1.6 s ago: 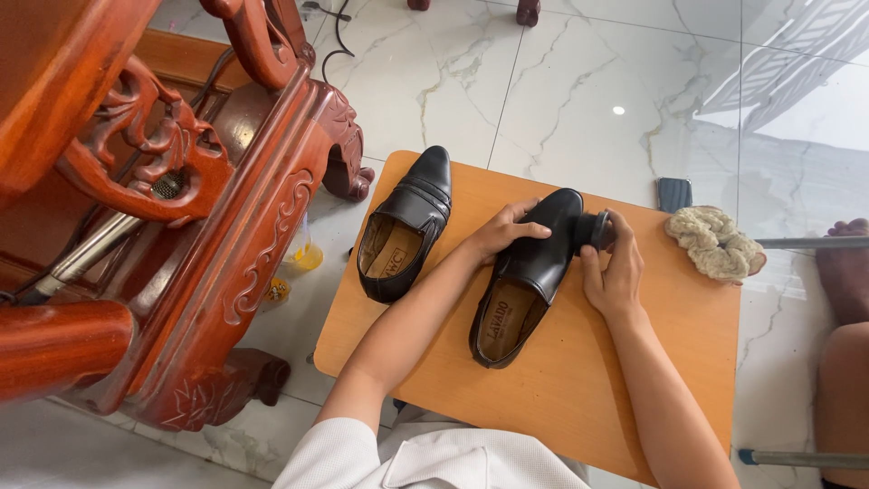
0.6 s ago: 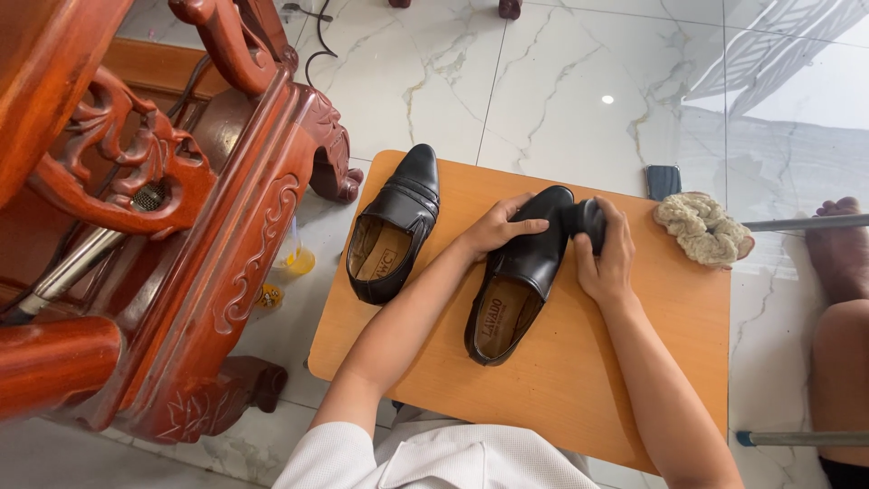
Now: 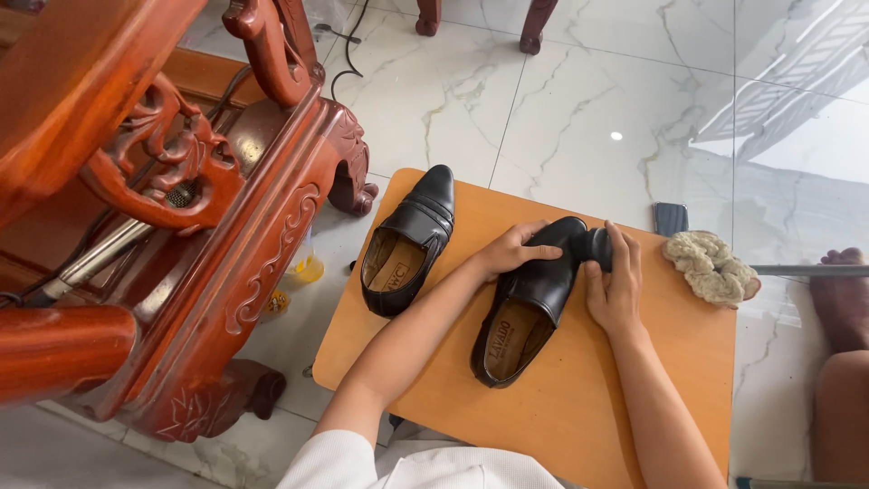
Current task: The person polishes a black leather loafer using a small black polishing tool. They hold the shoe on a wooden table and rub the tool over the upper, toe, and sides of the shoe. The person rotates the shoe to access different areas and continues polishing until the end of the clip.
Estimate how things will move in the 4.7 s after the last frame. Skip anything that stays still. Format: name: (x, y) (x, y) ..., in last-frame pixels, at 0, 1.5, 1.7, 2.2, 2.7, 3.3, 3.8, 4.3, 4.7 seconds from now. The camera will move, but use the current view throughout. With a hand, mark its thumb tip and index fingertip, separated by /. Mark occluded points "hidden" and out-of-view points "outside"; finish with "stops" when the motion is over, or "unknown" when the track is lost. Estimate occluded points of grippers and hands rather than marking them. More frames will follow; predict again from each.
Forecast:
plain black leather loafer: (530, 299) (531, 308) (529, 313) (524, 315) (522, 318) (521, 319) (516, 316) stops
small black polishing tool: (595, 247) (600, 250) (596, 248) (579, 258) (578, 259) (587, 252) (569, 269) (591, 255) (567, 267)
left hand: (562, 252)/(563, 240) (558, 244)/(568, 222) (545, 236)/(564, 228) (556, 239)/(581, 222) (556, 237)/(578, 233) (559, 234)/(575, 238) (559, 229)/(568, 245) stops
right hand: (591, 260)/(608, 220) (587, 260)/(608, 225) (583, 259)/(607, 225) (563, 271)/(597, 237) (562, 277)/(597, 234) (567, 270)/(603, 228) (551, 285)/(579, 239) (575, 271)/(605, 231) (553, 288)/(580, 243)

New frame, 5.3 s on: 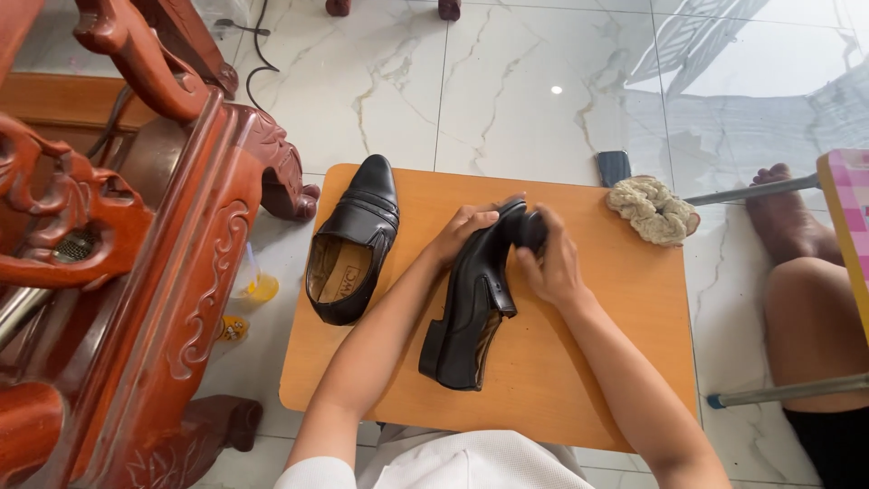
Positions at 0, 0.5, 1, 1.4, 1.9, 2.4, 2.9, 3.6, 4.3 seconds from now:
plain black leather loafer: (471, 297) (492, 289) (494, 293) (482, 293) (480, 293) (481, 294) (479, 294) stops
small black polishing tool: (527, 230) (541, 218) (526, 237) (534, 227) (528, 237) (544, 217) (526, 238) (529, 231) (539, 227)
left hand: (505, 206)/(515, 219) (501, 198)/(515, 204) (499, 204)/(514, 195) (499, 205)/(512, 208) (501, 203)/(516, 207) (499, 208)/(514, 210) (497, 208)/(513, 209) (495, 207)/(511, 210) (494, 208)/(512, 197)
right hand: (517, 252)/(537, 205) (536, 234)/(551, 194) (512, 258)/(531, 209) (523, 244)/(542, 199) (516, 252)/(531, 209) (534, 233)/(555, 193) (516, 256)/(532, 210) (517, 248)/(535, 203) (525, 236)/(541, 206)

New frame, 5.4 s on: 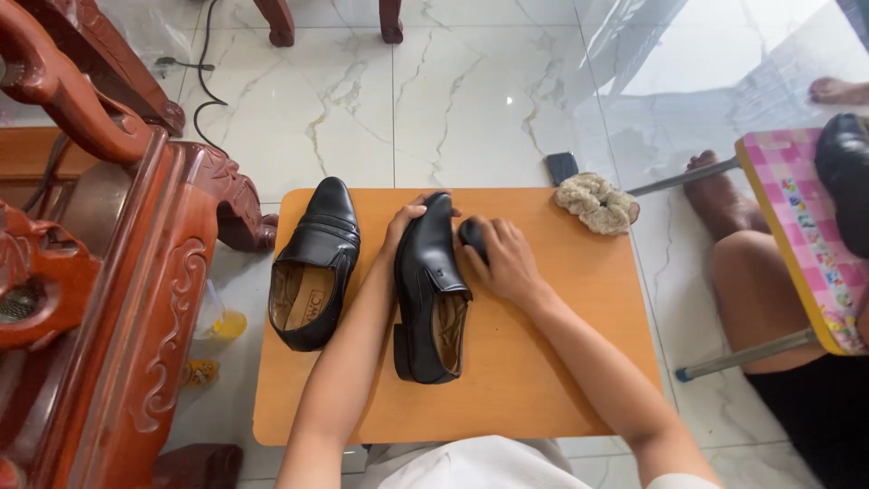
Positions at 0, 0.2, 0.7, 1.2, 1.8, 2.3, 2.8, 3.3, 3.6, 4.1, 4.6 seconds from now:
small black polishing tool: (474, 239) (492, 236) (483, 244) (487, 258) (489, 239) (488, 246) (491, 237) (493, 230) (490, 236) (491, 233) (496, 229)
left hand: (423, 209)/(448, 188) (434, 206)/(449, 199) (453, 243)/(464, 217) (449, 225)/(450, 201) (455, 223)/(456, 217) (457, 221)/(458, 216) (458, 224)/(461, 217) stops
right hand: (461, 254)/(471, 215) (490, 249)/(494, 210) (472, 256)/(480, 217) (478, 276)/(482, 226) (486, 254)/(490, 212) (482, 260)/(486, 215) (485, 251)/(490, 213) (490, 242)/(494, 207) (486, 252)/(492, 211) (487, 246)/(491, 212) (495, 238)/(498, 203)

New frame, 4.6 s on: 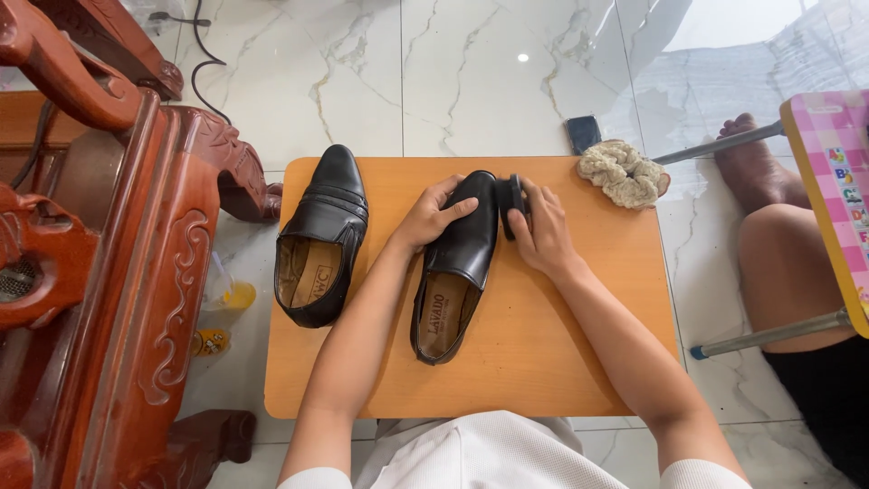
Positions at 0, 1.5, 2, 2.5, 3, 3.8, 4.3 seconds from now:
small black polishing tool: (512, 204) (500, 240) (503, 215) (496, 220) (492, 239) (503, 223) (513, 199)
left hand: (477, 199)/(479, 190) (463, 187)/(465, 182) (457, 185)/(460, 179) (457, 184)/(460, 178) (458, 182)/(461, 178) (464, 183)/(467, 177) (470, 188)/(470, 166)
right hand: (511, 213)/(515, 176) (495, 266)/(493, 214) (503, 231)/(503, 191) (504, 236)/(496, 196) (494, 263)/(490, 211) (496, 243)/(497, 201) (508, 208)/(518, 179)

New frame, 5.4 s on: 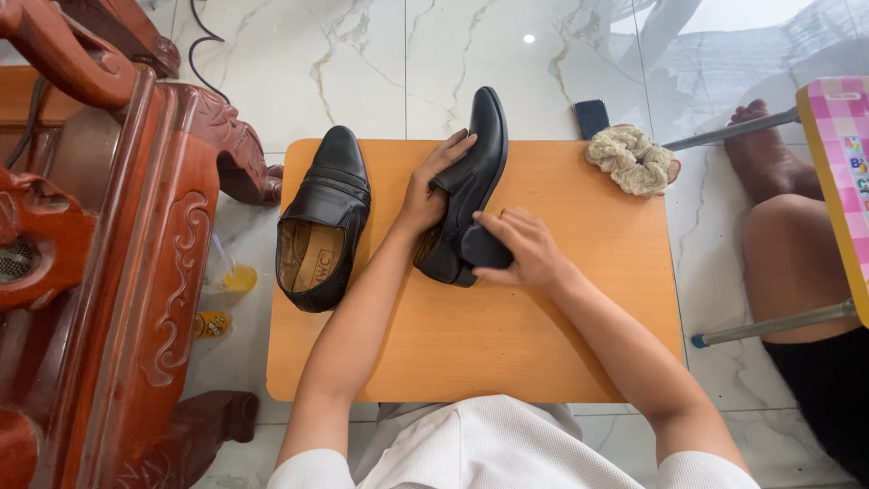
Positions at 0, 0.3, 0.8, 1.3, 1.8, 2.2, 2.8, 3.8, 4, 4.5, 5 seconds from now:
small black polishing tool: (485, 247) (490, 235) (506, 209) (498, 219) (502, 221) (499, 213) (498, 225) (497, 211) (494, 217) (504, 204) (507, 203)
left hand: (457, 169)/(478, 136) (467, 172)/(487, 136) (467, 172)/(491, 131) (465, 177)/(489, 131) (461, 177)/(487, 131) (464, 175)/(486, 132) (463, 172)/(481, 144) (454, 178)/(472, 152) stops
right hand: (470, 267)/(475, 212) (478, 261)/(481, 201) (488, 233)/(504, 171) (484, 241)/(493, 186) (487, 243)/(494, 186) (488, 238)/(495, 178) (482, 250)/(509, 203) (480, 234)/(508, 185) (474, 241)/(499, 190) (483, 229)/(510, 180) (485, 228)/(518, 181)

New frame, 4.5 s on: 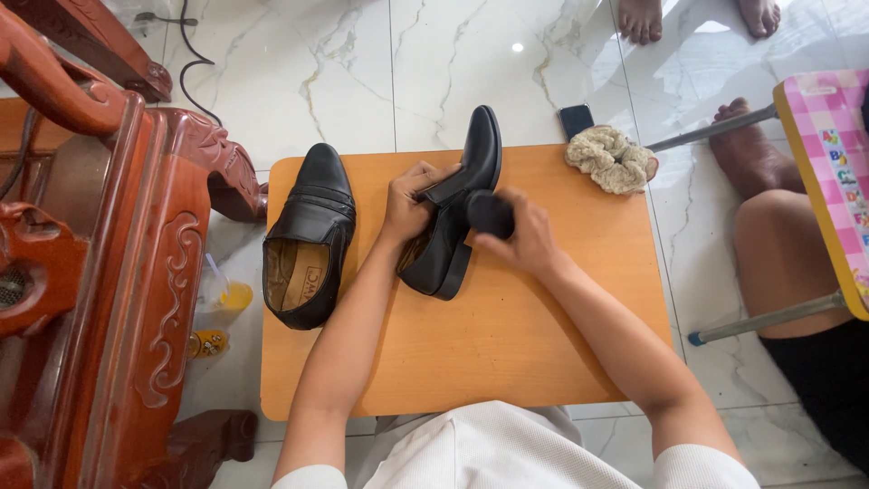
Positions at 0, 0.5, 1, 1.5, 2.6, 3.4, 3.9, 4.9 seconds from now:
small black polishing tool: (489, 213) (491, 212) (497, 211) (492, 219) (486, 231) (499, 212) (482, 236) (501, 195)
right hand: (469, 238)/(493, 189) (471, 236)/(501, 190) (479, 235)/(506, 190) (469, 245)/(496, 196) (460, 256)/(485, 204) (476, 235)/(498, 191) (466, 262)/(486, 211) (501, 215)/(510, 180)

